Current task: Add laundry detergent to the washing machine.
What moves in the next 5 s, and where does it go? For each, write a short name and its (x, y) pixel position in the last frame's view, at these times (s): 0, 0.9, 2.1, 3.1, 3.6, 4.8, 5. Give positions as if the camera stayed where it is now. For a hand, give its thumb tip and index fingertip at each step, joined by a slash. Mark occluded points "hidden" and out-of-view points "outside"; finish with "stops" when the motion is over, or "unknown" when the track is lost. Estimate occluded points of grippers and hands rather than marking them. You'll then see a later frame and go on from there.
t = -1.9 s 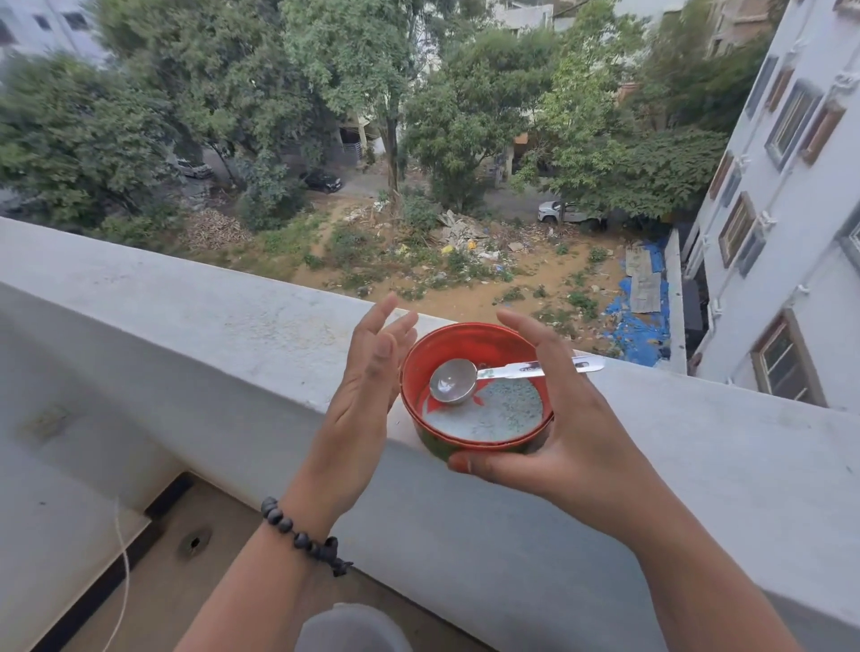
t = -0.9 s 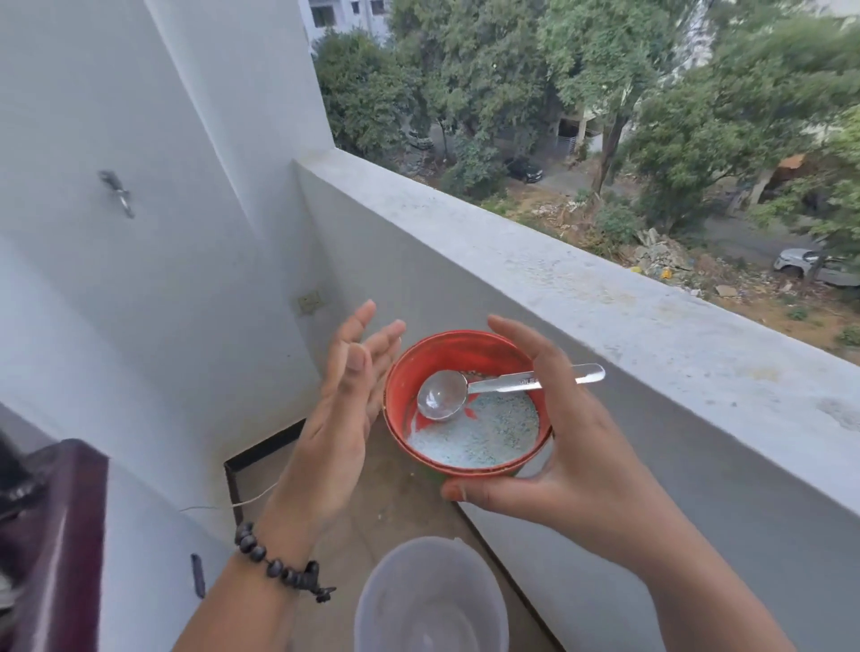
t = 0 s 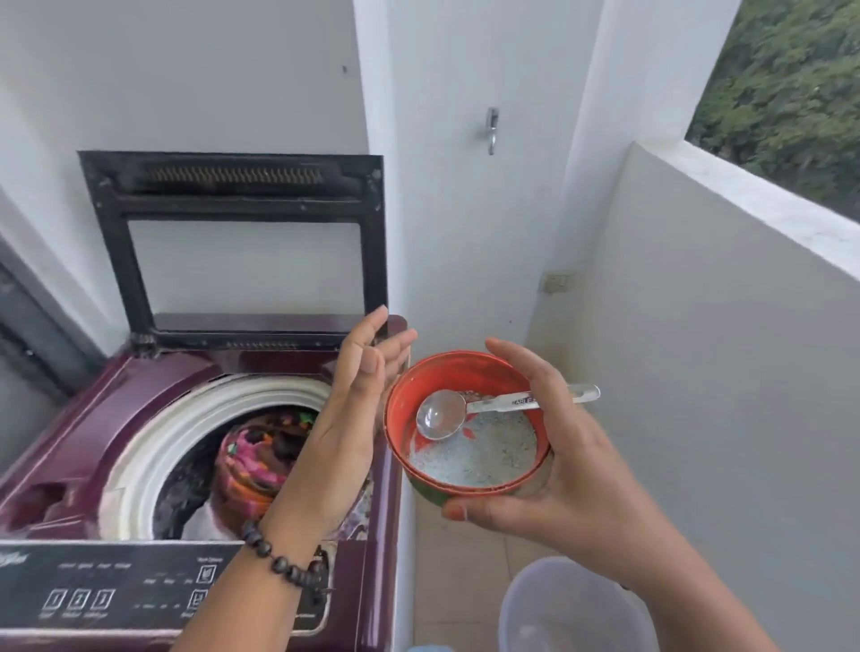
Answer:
red and green detergent tub: (468, 428) (315, 359) (165, 404) (213, 420) (221, 423) (258, 434) (273, 438)
metal measuring spoon: (497, 405) (333, 337) (214, 403) (255, 433) (266, 447) (316, 447) (319, 448)
left hand: (383, 353)/(399, 303) (226, 341)/(225, 311) (135, 401)/(160, 394) (193, 396)/(216, 399) (198, 401)/(222, 405) (231, 413)/(257, 418) (243, 415)/(267, 419)
right hand: (447, 522)/(481, 347) (321, 424)/(311, 296) (254, 399)/(232, 402) (288, 434)/(269, 427) (302, 438)/(283, 446) (350, 435)/(331, 440) (358, 428)/(340, 437)

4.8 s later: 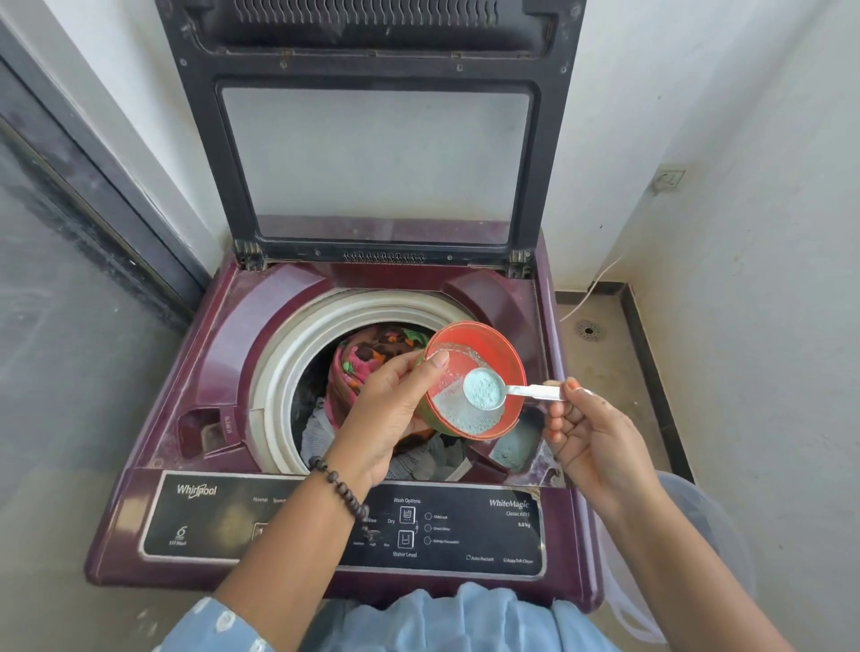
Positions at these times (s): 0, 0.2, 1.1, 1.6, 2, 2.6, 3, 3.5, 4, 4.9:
red and green detergent tub: (472, 380) (492, 386) (452, 388) (440, 394) (439, 397) (445, 395) (495, 394) (493, 380) (504, 385) (481, 393)
metal measuring spoon: (521, 391) (535, 395) (595, 390) (563, 414) (561, 421) (561, 415) (542, 381) (540, 392) (530, 407) (569, 392)
left hand: (447, 357)/(454, 357) (467, 361)/(467, 359) (427, 369)/(429, 373) (419, 378)/(418, 378) (419, 383)/(416, 380) (426, 383)/(420, 376) (470, 375)/(467, 368) (465, 359)/(465, 356) (481, 367)/(475, 365) (455, 375)/(456, 377)
right hand: (562, 380)/(544, 386) (580, 375)/(567, 386) (635, 373)/(623, 382) (599, 399)/(587, 407) (587, 413)/(575, 415) (594, 407)/(579, 404) (574, 377)/(560, 373) (581, 374)/(558, 390) (566, 388)/(557, 405) (606, 375)/(601, 385)

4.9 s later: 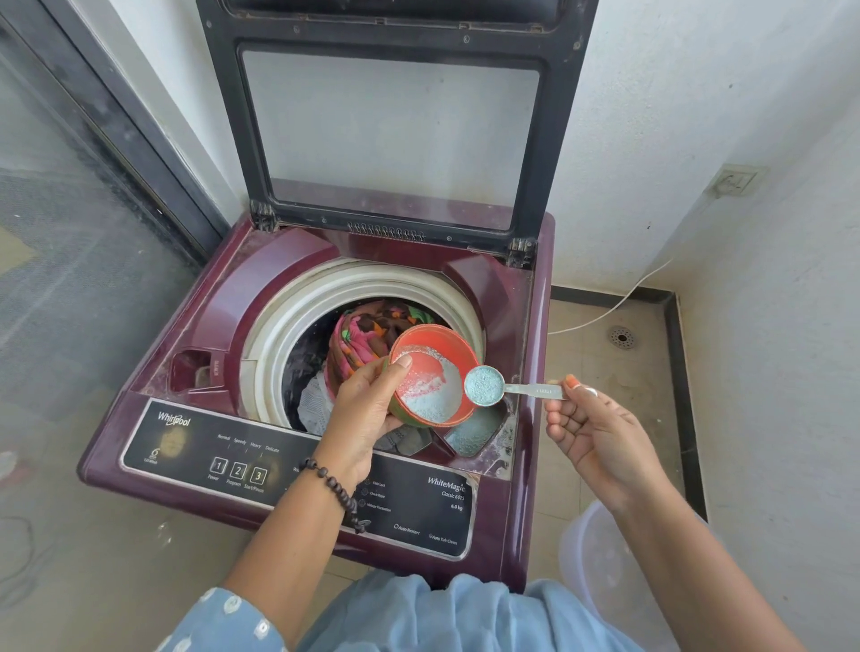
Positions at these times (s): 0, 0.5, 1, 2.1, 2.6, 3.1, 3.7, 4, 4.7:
red and green detergent tub: (433, 376) (400, 370) (400, 371) (452, 376) (472, 364) (500, 346) (582, 387) (760, 478) hidden
metal measuring spoon: (521, 390) (515, 415) (509, 419) (477, 360) (499, 349) (535, 335) (630, 387) (838, 497) hidden
left hand: (407, 355)/(412, 358) (377, 365)/(381, 363) (375, 368)/(381, 364) (418, 353)/(440, 364) (433, 346)/(459, 357) (385, 322)/(418, 329) (469, 314)/(513, 312) (684, 358)/(706, 366) unknown
right hand: (565, 379)/(554, 387) (552, 404)/(540, 412) (548, 418)/(535, 415) (503, 368)/(533, 309) (462, 427)/(505, 320) (483, 410)/(543, 298) (536, 451)/(655, 352) (718, 552)/outside unknown

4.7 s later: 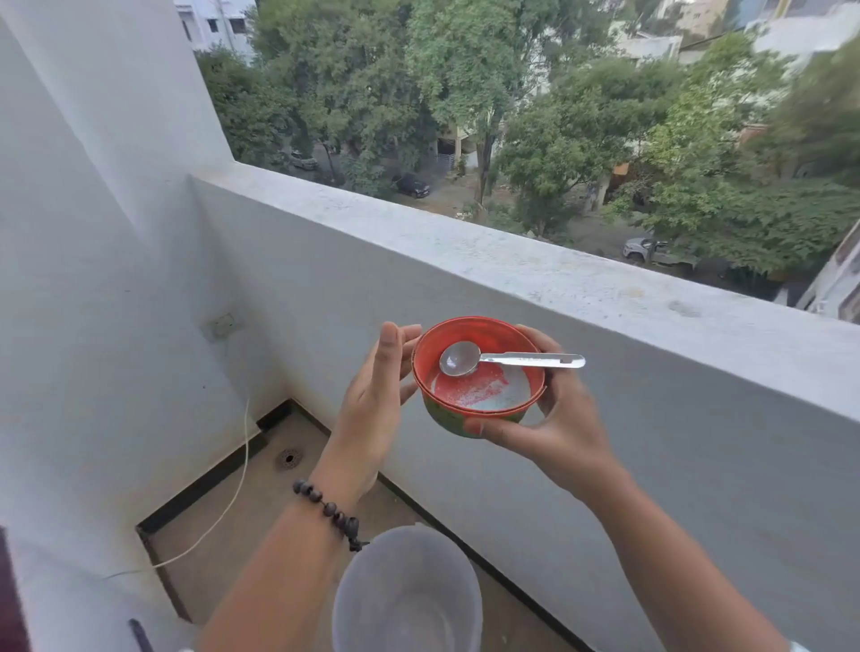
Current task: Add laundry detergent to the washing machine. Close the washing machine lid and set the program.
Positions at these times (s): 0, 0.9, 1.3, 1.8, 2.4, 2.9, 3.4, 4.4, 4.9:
red and green detergent tub: (478, 374) (697, 299) (700, 293) (701, 294) (701, 294) hidden hidden hidden hidden
metal measuring spoon: (508, 359) (726, 284) (729, 283) (727, 283) (727, 283) hidden hidden hidden hidden
left hand: (388, 320)/(426, 326) (676, 237)/(678, 255) (676, 238)/(676, 253) (685, 230)/(653, 231) (476, 288)/(439, 238) (173, 441)/(127, 383) outside outside unknown
right hand: (468, 428)/(508, 330) (683, 327)/(714, 267) (716, 320)/(792, 238) (744, 246)/(743, 220) (477, 302)/(487, 238) (183, 448)/(201, 353) outside outside outside

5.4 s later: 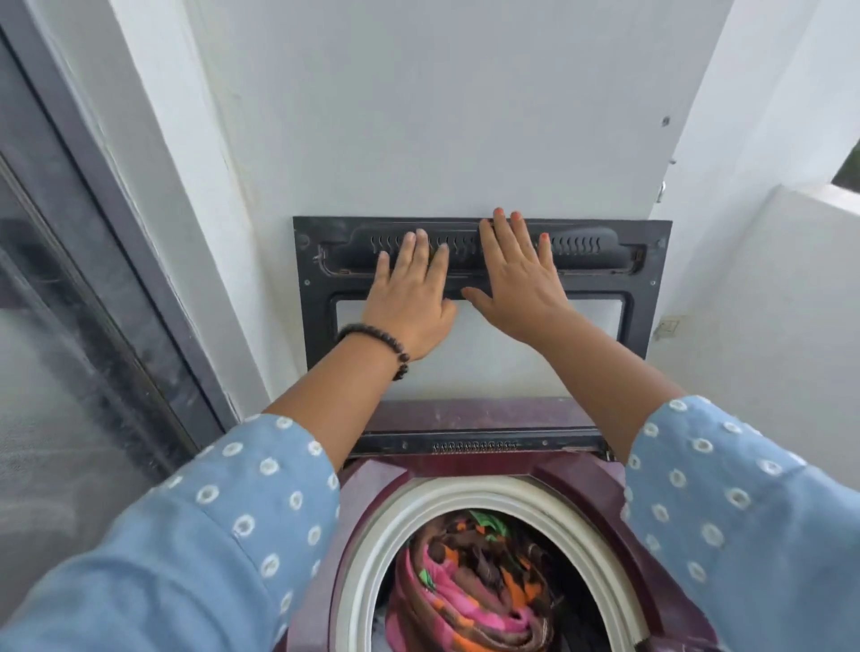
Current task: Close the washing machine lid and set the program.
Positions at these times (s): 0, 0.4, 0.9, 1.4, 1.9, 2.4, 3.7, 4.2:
washing machine lid with glass window: (477, 336) (478, 335) (489, 352) (504, 412) (516, 546) (498, 553) (492, 551) (491, 581)
left hand: (446, 291)/(438, 239) (450, 290)/(437, 215) (471, 337)/(463, 241) (486, 435)/(478, 353) outside outside outside outside
right hand: (464, 284)/(489, 215) (464, 272)/(491, 197) (479, 296)/(510, 247) (522, 417)/(548, 367) outside outside outside outside

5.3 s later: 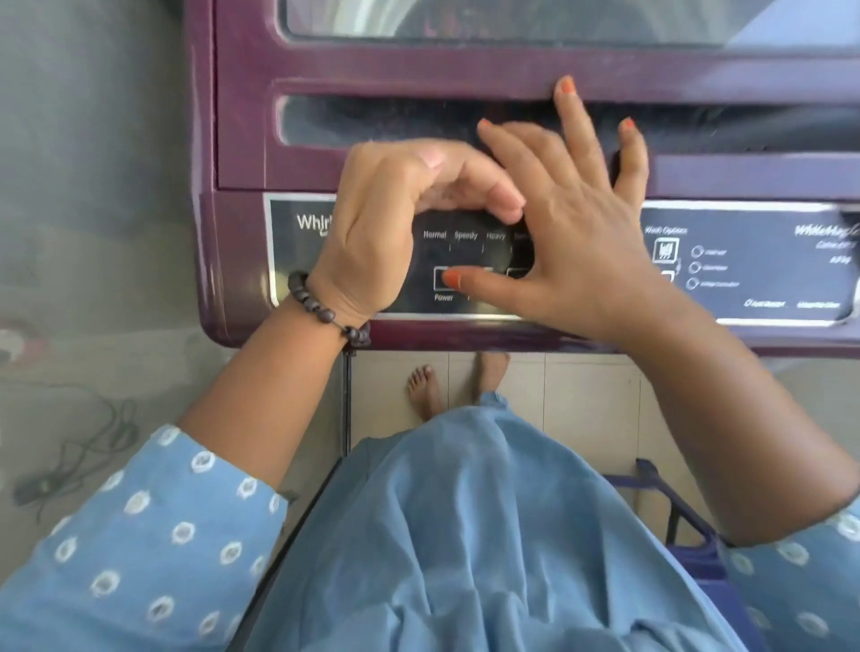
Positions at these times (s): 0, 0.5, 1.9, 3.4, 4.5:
left hand: (434, 153)/(522, 179) (419, 142)/(514, 159) (426, 148)/(518, 170) (456, 156)/(542, 183) (461, 153)/(548, 182)
right hand: (447, 263)/(495, 125) (442, 262)/(493, 123) (444, 278)/(488, 117) (479, 269)/(498, 86) (477, 277)/(486, 100)

